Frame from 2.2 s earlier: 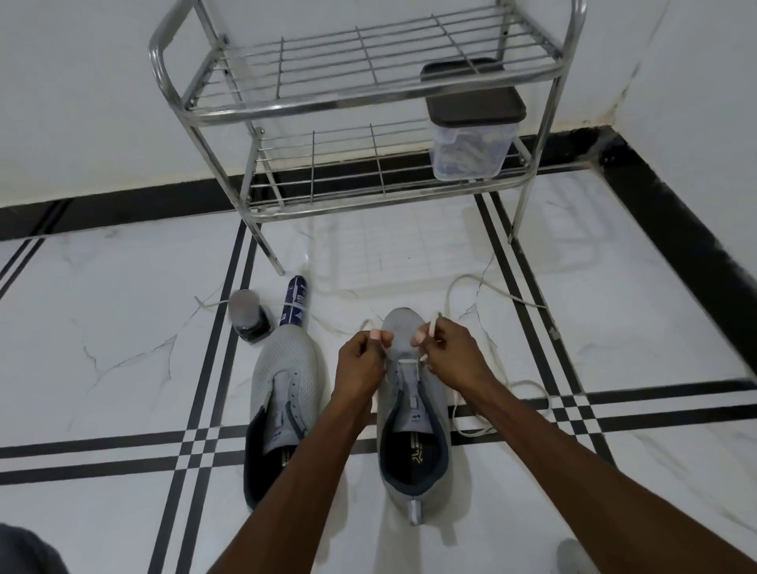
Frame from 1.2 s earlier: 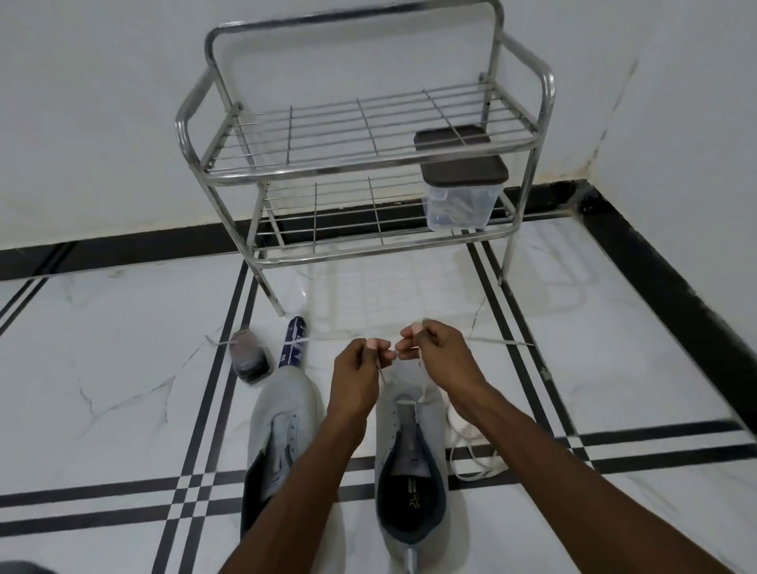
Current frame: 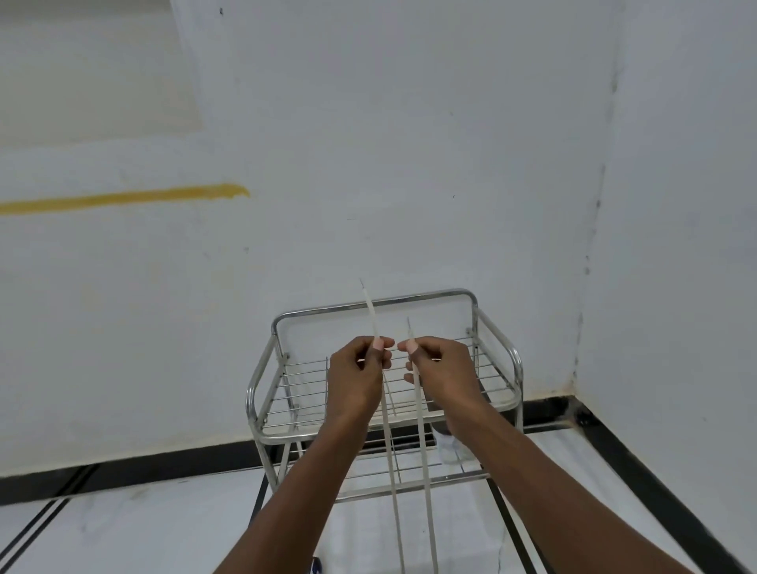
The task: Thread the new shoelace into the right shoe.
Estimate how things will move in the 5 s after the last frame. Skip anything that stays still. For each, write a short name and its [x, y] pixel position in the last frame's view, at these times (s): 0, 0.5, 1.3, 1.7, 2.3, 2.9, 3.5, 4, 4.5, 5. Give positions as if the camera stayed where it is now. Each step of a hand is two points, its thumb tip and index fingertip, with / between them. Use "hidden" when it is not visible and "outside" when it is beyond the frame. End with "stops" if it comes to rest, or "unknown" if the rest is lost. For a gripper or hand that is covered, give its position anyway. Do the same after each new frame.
white shoelace: [420, 438] [426, 485] outside outside outside outside outside outside [445, 566] [430, 460]
left hand: [376, 337]/[391, 340] [390, 397]/[401, 401] outside outside outside outside outside outside [388, 487]/[406, 495] [376, 357]/[395, 363]
right hand: [412, 342]/[401, 344] [419, 389]/[409, 391] outside outside outside outside outside outside [443, 486]/[427, 496] [421, 340]/[405, 355]

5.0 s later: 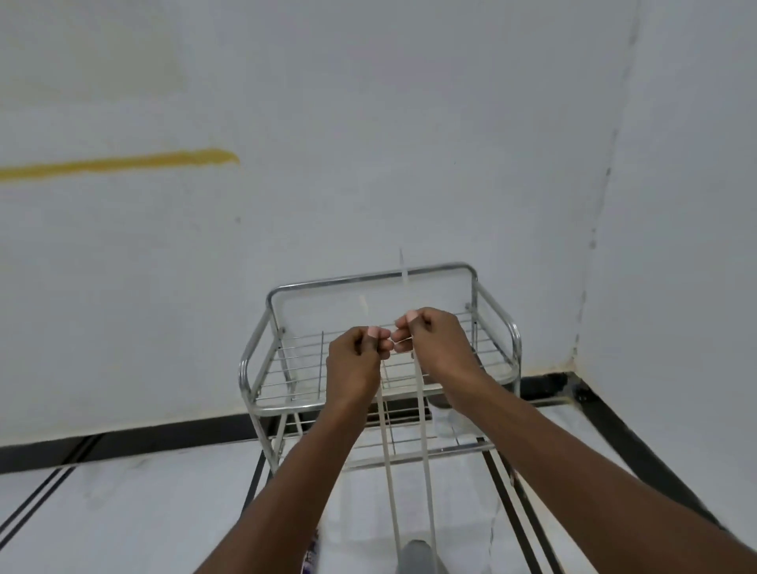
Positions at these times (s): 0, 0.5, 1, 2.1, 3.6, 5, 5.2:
white shoelace: [422, 432] [410, 394] [407, 404] outside outside [407, 394] [412, 392]
left hand: [368, 328]/[388, 335] [369, 291]/[375, 287] [373, 283]/[375, 281] outside outside [380, 267]/[383, 271] [385, 266]/[386, 267]
right hand: [415, 311]/[399, 327] [391, 287]/[382, 291] [388, 294]/[383, 299] [449, 573]/outside [429, 570]/outside [389, 271]/[383, 278] [391, 268]/[385, 274]

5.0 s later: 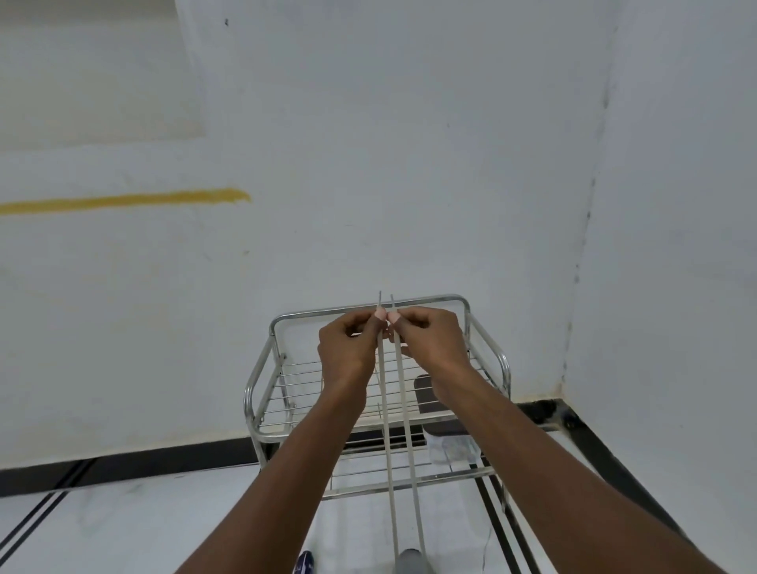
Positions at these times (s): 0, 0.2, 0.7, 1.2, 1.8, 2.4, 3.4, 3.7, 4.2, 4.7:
grey sneaker: [412, 562] [412, 562] [412, 562] [412, 562] outside outside outside outside outside outside
white shoelace: [406, 426] [410, 424] [420, 476] outside outside outside outside stops
left hand: [383, 309]/[385, 312] [386, 308]/[388, 308] [385, 366]/[385, 370] outside outside outside outside outside outside outside
right hand: [391, 312]/[385, 318] [392, 309]/[387, 314] [406, 368]/[406, 364] outside outside outside outside outside outside outside

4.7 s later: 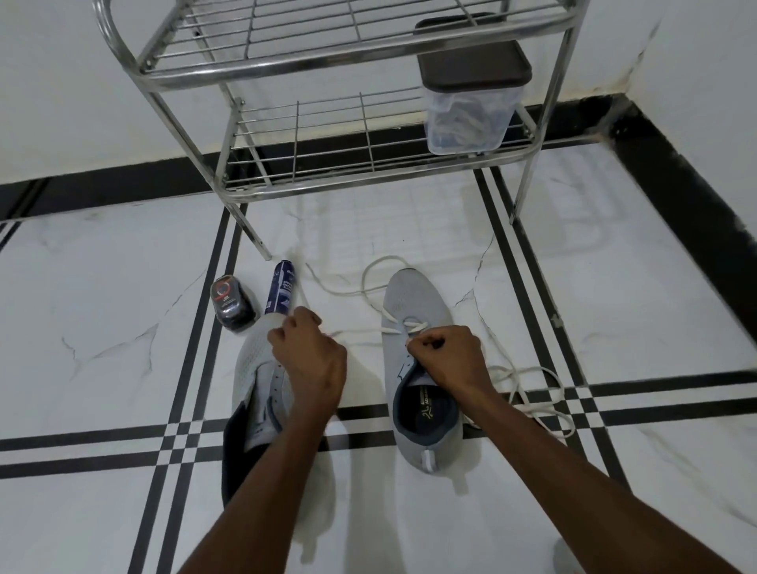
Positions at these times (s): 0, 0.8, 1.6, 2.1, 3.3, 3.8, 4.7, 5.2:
white shoelace: [390, 328] [396, 328] [354, 303] [355, 295] [421, 326] [427, 330] [421, 330] [416, 330]
left hand: [320, 333]/[313, 325] [379, 324]/[373, 327] [325, 296]/[330, 328] [322, 302]/[326, 332] [408, 333]/[412, 334] [421, 327]/[419, 329] [416, 347]/[415, 362] [388, 311]/[386, 323]
right hand: [412, 345]/[407, 350] [414, 345]/[413, 353] [378, 302]/[369, 305] [373, 292]/[362, 276] [433, 335]/[432, 344] [434, 336]/[429, 332] [506, 300]/[513, 291] [432, 337]/[436, 342]

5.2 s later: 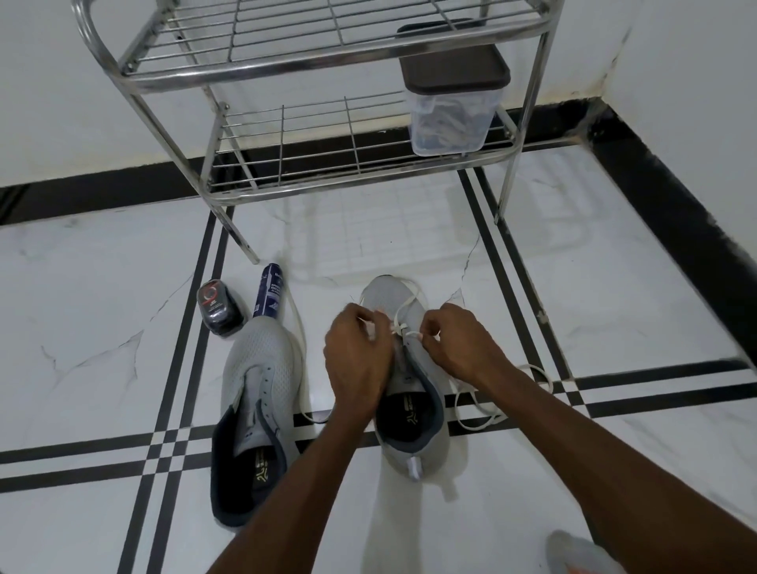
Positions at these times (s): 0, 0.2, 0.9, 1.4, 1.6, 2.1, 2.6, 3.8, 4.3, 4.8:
grey sneaker: [406, 375] [403, 375] [405, 376] [396, 378] [392, 379] [390, 382] [390, 381] [390, 381] [390, 379] [401, 365]
white shoelace: [405, 329] [396, 329] [404, 329] [401, 332] [409, 328] [413, 341] [409, 318] [393, 316] [374, 308] [384, 322]
left hand: [376, 310]/[375, 322] [365, 304]/[363, 322] [399, 325]/[389, 340] [396, 345]/[399, 349] [389, 346]/[394, 352] [387, 347]/[392, 357] [410, 301]/[409, 303] [377, 305]/[373, 304] [386, 358]/[375, 347] [375, 334]/[381, 332]
right hand: [421, 335]/[425, 341] [425, 337]/[425, 343] [418, 330]/[417, 334] [415, 339]/[412, 326] [479, 293]/[477, 298] [466, 342]/[464, 341] [430, 290]/[439, 298] [411, 314]/[412, 316] [393, 315]/[393, 322] [401, 331]/[395, 333]

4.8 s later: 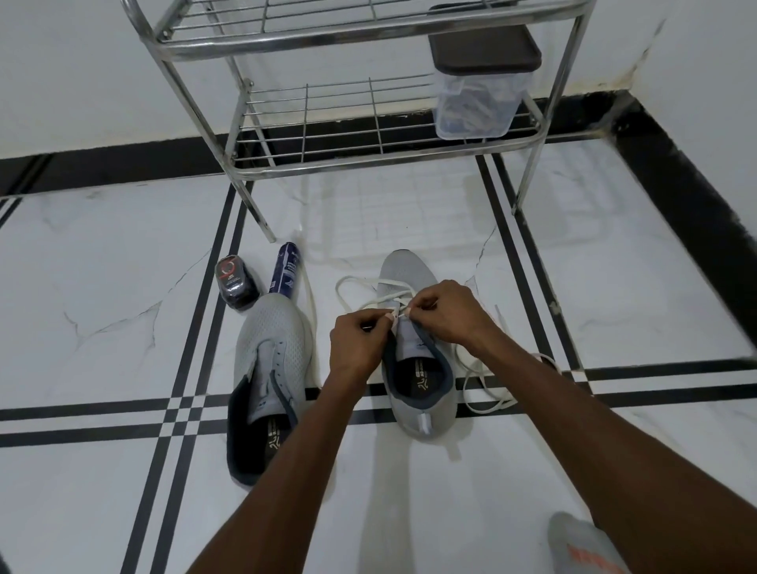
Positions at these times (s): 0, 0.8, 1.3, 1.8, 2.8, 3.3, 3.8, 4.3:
grey sneaker: [414, 346] [414, 347] [420, 343] [427, 343] stops
white shoelace: [399, 303] [400, 302] [402, 302] [402, 306] [359, 295] [355, 321] [366, 280] [359, 294]
left hand: [389, 314]/[395, 313] [379, 316]/[385, 315] [394, 310]/[389, 312] [383, 310]/[385, 312] [347, 273]/[348, 306] [340, 282]/[343, 311] [331, 284]/[335, 312] [349, 278]/[342, 284]
right hand: [415, 312]/[409, 315] [400, 320]/[408, 330] [409, 320]/[407, 325] [417, 319]/[416, 321] [367, 301]/[361, 304] [387, 291]/[373, 293] [391, 274]/[383, 254] [363, 303]/[360, 307]

